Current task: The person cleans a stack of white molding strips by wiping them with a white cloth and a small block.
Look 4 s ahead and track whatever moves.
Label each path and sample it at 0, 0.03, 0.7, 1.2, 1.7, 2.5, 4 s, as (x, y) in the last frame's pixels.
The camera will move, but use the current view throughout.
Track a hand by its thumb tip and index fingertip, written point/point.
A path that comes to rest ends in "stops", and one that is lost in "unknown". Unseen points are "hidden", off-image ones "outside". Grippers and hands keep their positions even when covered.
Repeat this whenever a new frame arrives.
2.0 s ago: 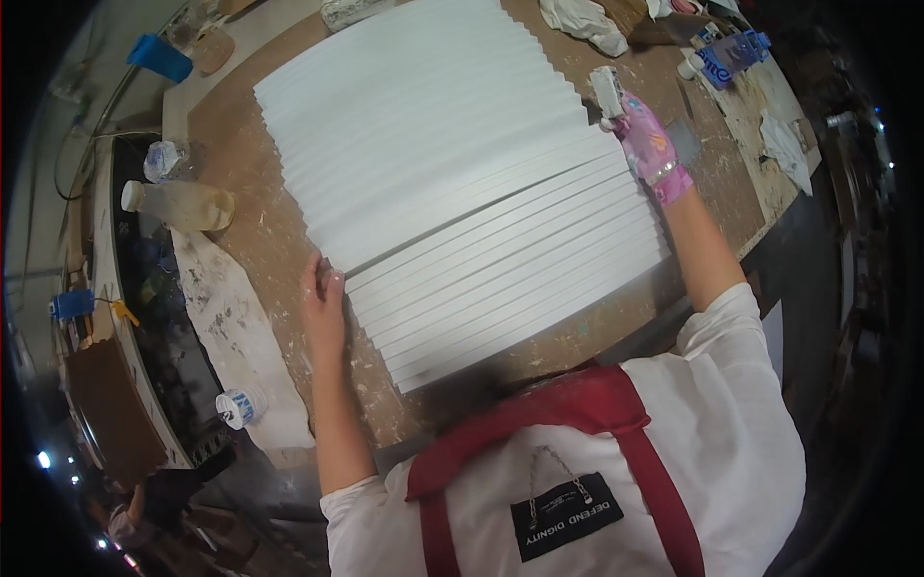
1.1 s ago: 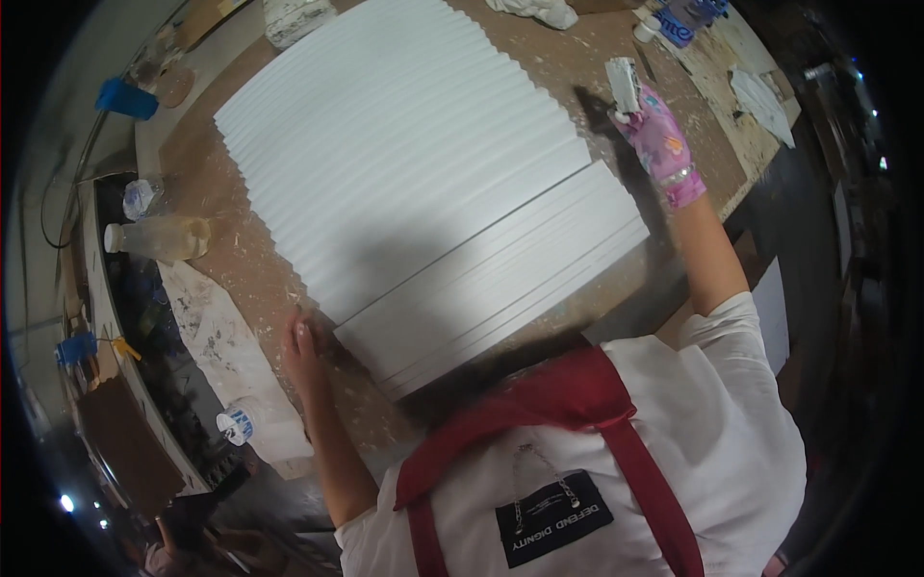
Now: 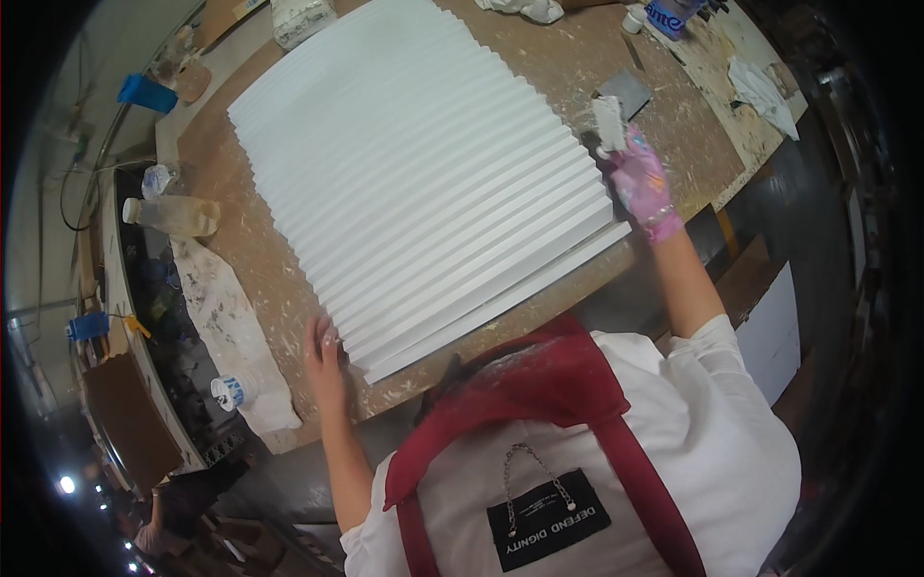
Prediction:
small white block: (609, 124) (617, 129) (628, 142) (303, 273) (319, 173) (381, 129) (300, 211)
stack of white molding strips: (426, 185) (427, 187) (415, 173) (405, 176) stops
left hand: (331, 337)/(312, 317) (332, 344)/(312, 323) (382, 365)/(354, 342) (340, 389)/(351, 388) (279, 225)/(277, 213) (292, 238)/(285, 221) (298, 250)/(289, 235)
right hand: (628, 140)/(618, 122) (633, 148)/(624, 126) (639, 153)/(626, 143) (329, 281)/(311, 246) (335, 167)/(343, 157) (385, 138)/(392, 142) (322, 217)/(315, 206)

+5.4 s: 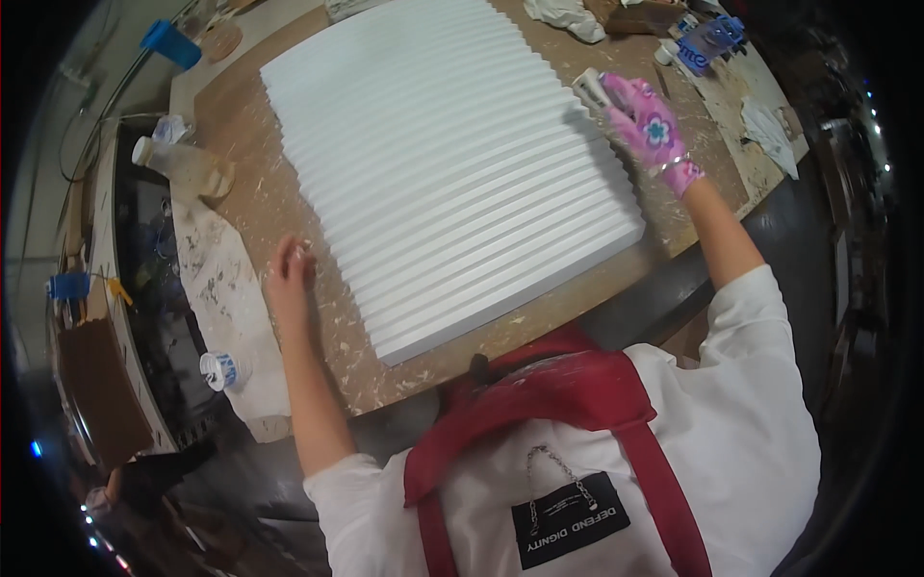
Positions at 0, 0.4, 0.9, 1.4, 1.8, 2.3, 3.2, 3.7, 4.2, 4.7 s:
small white block: (593, 94) (423, 216) (477, 189) (586, 201) (429, 298) (219, 299) (235, 297) stops
white wiping cloth: (564, 16) (564, 16) (564, 16) (564, 16) (564, 16) (564, 16) (548, 7) (666, 55) (662, 199) (479, 274)
left hand: (298, 251)/(294, 237) (406, 351)/(358, 320) (398, 350)/(351, 318) (408, 345)/(359, 314) (419, 340)/(368, 312) (422, 343)/(375, 313) (401, 365)/(355, 335) (400, 354)/(356, 325) (396, 341)/(351, 315) (396, 341)/(345, 312)
right hand: (614, 112)/(611, 83) (434, 218)/(437, 212) (485, 200)/(489, 205) (585, 212)/(563, 193) (452, 300)/(442, 289) (240, 311)/(242, 286) (568, 33)/(573, 16) (732, 43)/(723, 22) (654, 210)/(663, 182) (453, 315)/(433, 290)

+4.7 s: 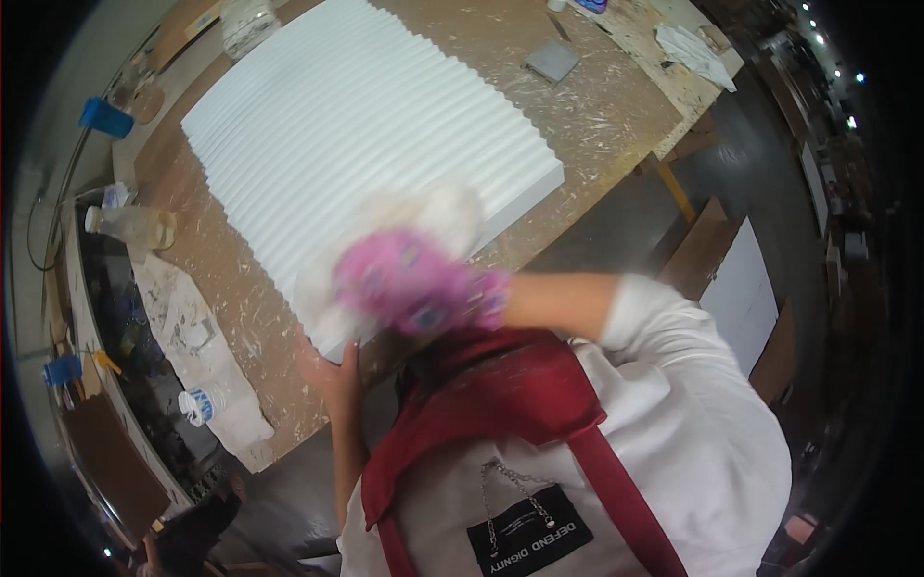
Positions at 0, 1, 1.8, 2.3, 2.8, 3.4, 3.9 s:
white wiping cloth: (390, 252) (504, 77) (320, 206) (373, 227) (400, 239) (426, 226) (415, 217)
left hand: (351, 344)/(297, 327) (345, 350)/(294, 332) (358, 339)/(305, 325) (419, 235)/(368, 193) (428, 279)/(411, 245) (414, 278)/(399, 245) (449, 243)/(431, 202)
right hand: (367, 296)/(351, 279) (512, 132)/(491, 106) (385, 222)/(348, 191) (495, 235)/(469, 160) (485, 239)/(466, 163) stops

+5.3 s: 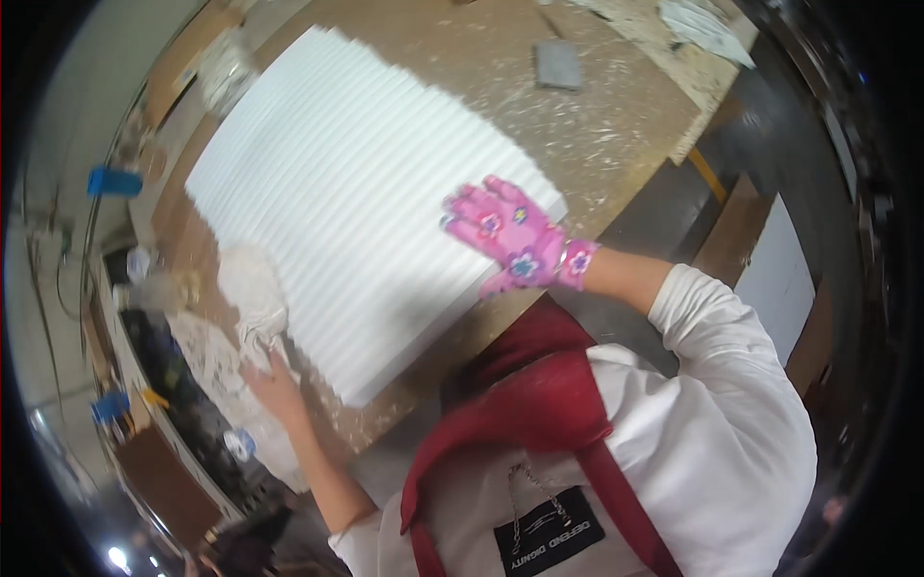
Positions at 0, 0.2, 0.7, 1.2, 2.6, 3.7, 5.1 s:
small white block: (227, 384) (227, 384) (227, 384) (227, 384) (578, 181) (312, 363) (304, 378)
white wiping cloth: (254, 296) (363, 207) (286, 269) (317, 230) stops
left hand: (270, 347)/(250, 343) (371, 243)/(340, 211) (276, 324)/(248, 299) (377, 271)/(332, 245) (451, 315)/(440, 271) (471, 303)/(452, 264) (472, 302)/(453, 266)
right hand: (483, 293)/(449, 219) (479, 299)/(441, 226) (474, 304)/(438, 220) (266, 354)/(235, 335) (589, 195)/(585, 154) (324, 355)/(298, 358) (320, 378)/(296, 379)

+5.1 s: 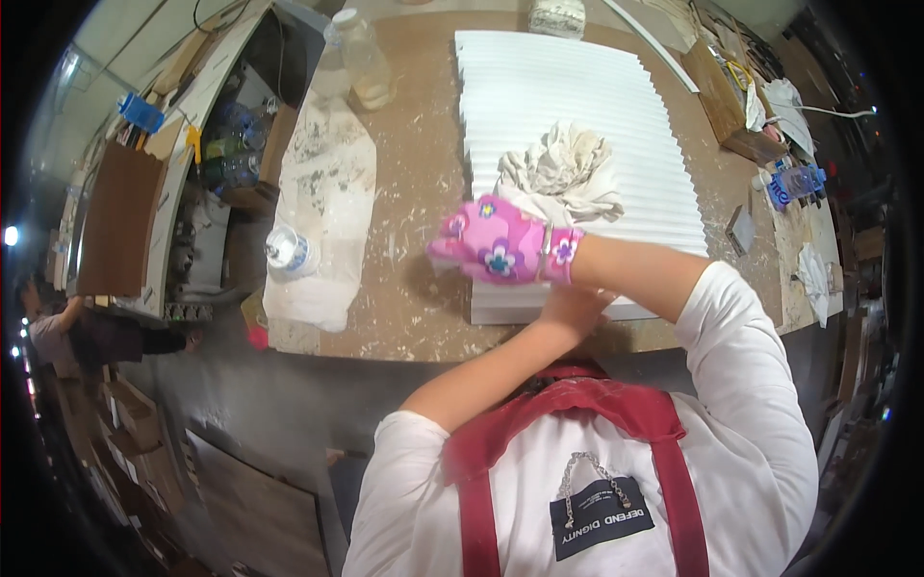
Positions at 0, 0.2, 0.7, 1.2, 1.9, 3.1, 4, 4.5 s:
small white block: (440, 255) (456, 202) (386, 174) (360, 189) (357, 196) stops
white wiping cloth: (560, 176) (560, 176) (569, 156) (569, 180) (558, 144) (533, 151) (493, 96) (431, 94)
left hand: (604, 319)/(617, 284) (602, 296)/(599, 260) (599, 212)/(599, 180) (581, 223)/(586, 184) (564, 172)/(569, 133) (522, 181)/(521, 147) (508, 121)/(499, 86) (438, 101)/(425, 86)
right hand: (470, 267)/(441, 249) (472, 215)/(458, 179) (397, 182)/(389, 156) (415, 206)/(395, 166) (637, 243)/(647, 206) (626, 189)/(634, 157) (618, 166)/(625, 136) (616, 165)/(624, 134)

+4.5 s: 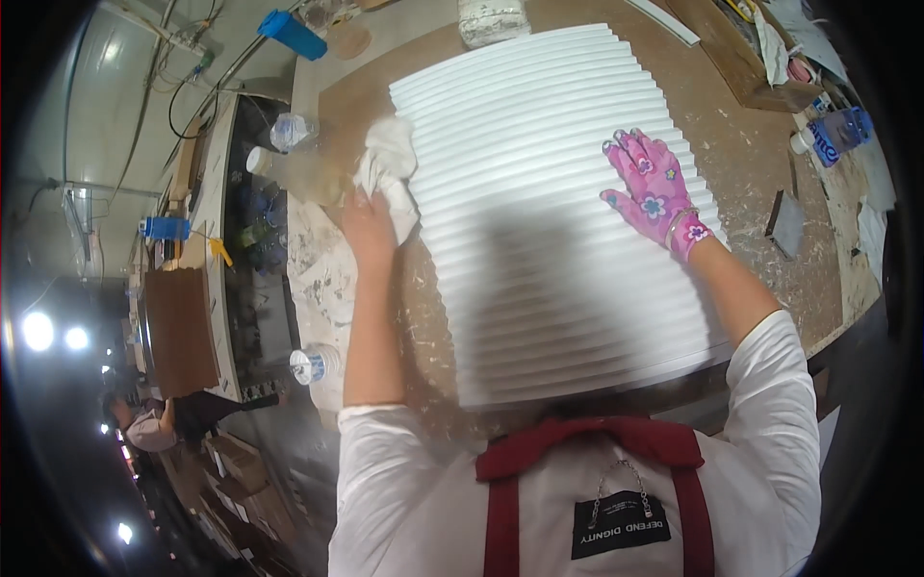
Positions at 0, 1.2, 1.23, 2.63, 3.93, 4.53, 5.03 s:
white wiping cloth: (387, 173) (406, 142) (406, 139) (420, 155) (410, 132) (411, 129) (396, 124)
left hand: (390, 187)/(374, 171) (405, 174)/(400, 162) (414, 165)/(407, 154) (408, 174)/(400, 164) (395, 160)/(388, 147) (419, 126)/(410, 114) (401, 153)/(394, 130)
right hand: (611, 192)/(613, 147) (593, 155)/(602, 115) (593, 154)/(602, 114) (590, 155)/(597, 113) (578, 117)/(584, 83) stops

